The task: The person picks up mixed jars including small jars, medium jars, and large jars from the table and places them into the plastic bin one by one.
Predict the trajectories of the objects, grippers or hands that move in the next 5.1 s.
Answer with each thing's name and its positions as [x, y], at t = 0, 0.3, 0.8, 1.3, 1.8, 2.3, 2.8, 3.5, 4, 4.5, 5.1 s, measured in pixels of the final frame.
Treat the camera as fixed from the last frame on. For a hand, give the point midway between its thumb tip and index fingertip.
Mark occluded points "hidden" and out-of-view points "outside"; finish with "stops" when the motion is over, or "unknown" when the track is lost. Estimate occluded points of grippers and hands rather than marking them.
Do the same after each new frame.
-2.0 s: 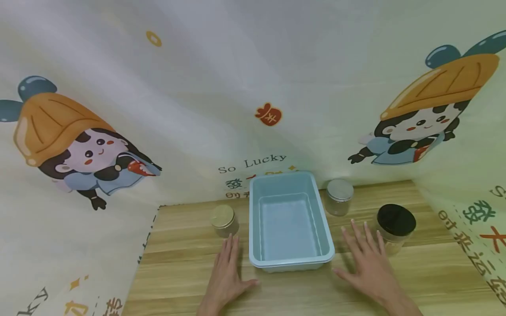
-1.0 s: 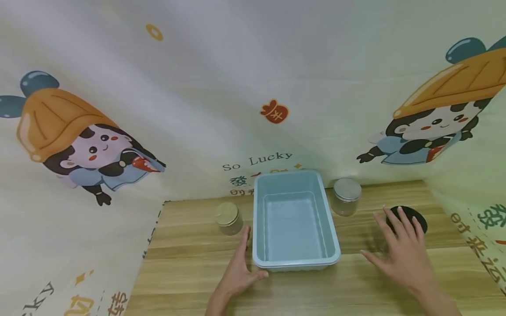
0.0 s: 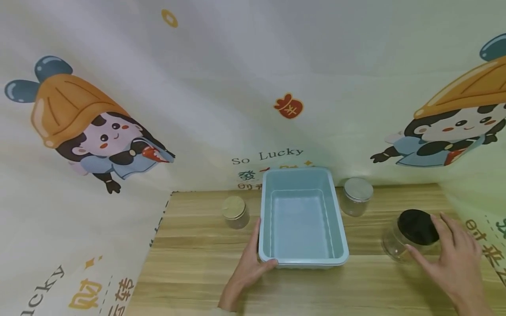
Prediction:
large clear jar with black lid: [410, 234] [410, 234] [410, 234] [410, 234] [412, 234] [412, 234] [409, 234] [400, 233] [396, 232] [383, 230] [374, 224]
right hand: [402, 227] [403, 226] [401, 227] [398, 227] [404, 227] [398, 228] [396, 225] [387, 221] [382, 220] [369, 217] [360, 212]

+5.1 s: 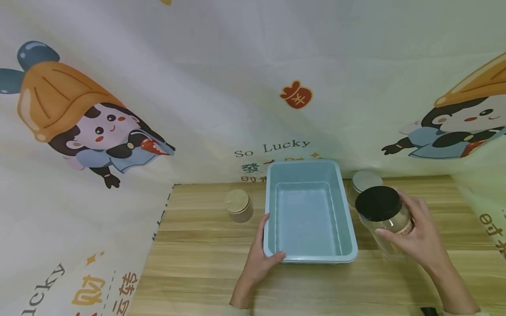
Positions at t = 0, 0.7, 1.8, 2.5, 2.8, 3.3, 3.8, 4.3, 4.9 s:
large clear jar with black lid: [385, 220] [380, 221] [363, 212] [351, 211] [343, 209] [335, 207] [323, 209] [316, 210] [311, 213]
right hand: [369, 208] [363, 206] [341, 201] [329, 202] [319, 201] [311, 201] [299, 203] [292, 205] [285, 207]

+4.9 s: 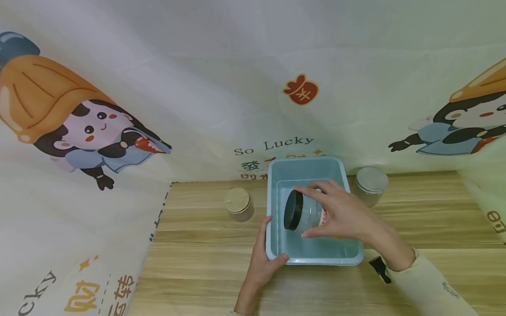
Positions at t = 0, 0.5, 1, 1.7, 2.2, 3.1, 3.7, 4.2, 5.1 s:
large clear jar with black lid: [316, 215] [314, 221] [312, 225] [313, 230] [314, 235] [314, 238] [312, 243] stops
right hand: [288, 208] [286, 215] [285, 219] [284, 222] [284, 227] [285, 231] [286, 231] [285, 228] [295, 215]

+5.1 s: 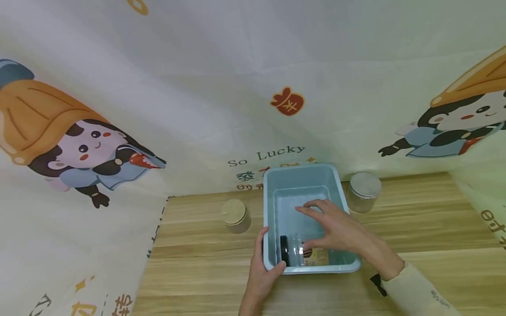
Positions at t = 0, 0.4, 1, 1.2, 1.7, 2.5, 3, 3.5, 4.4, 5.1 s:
right hand: [290, 223] [299, 215] [306, 210] [310, 208] [315, 206] [330, 200] [338, 197] [345, 194] [351, 194] [354, 193]

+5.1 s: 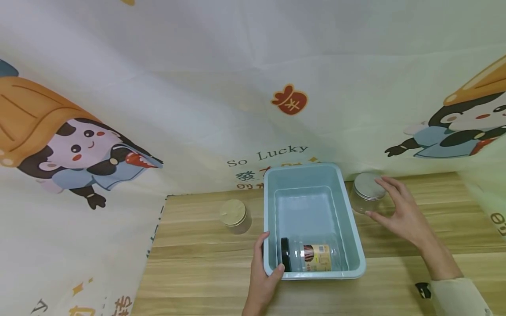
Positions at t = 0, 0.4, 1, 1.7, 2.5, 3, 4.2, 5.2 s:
right hand: [358, 194] [359, 193] [359, 192] [361, 191] [359, 190] [359, 189] [359, 186] [362, 185]

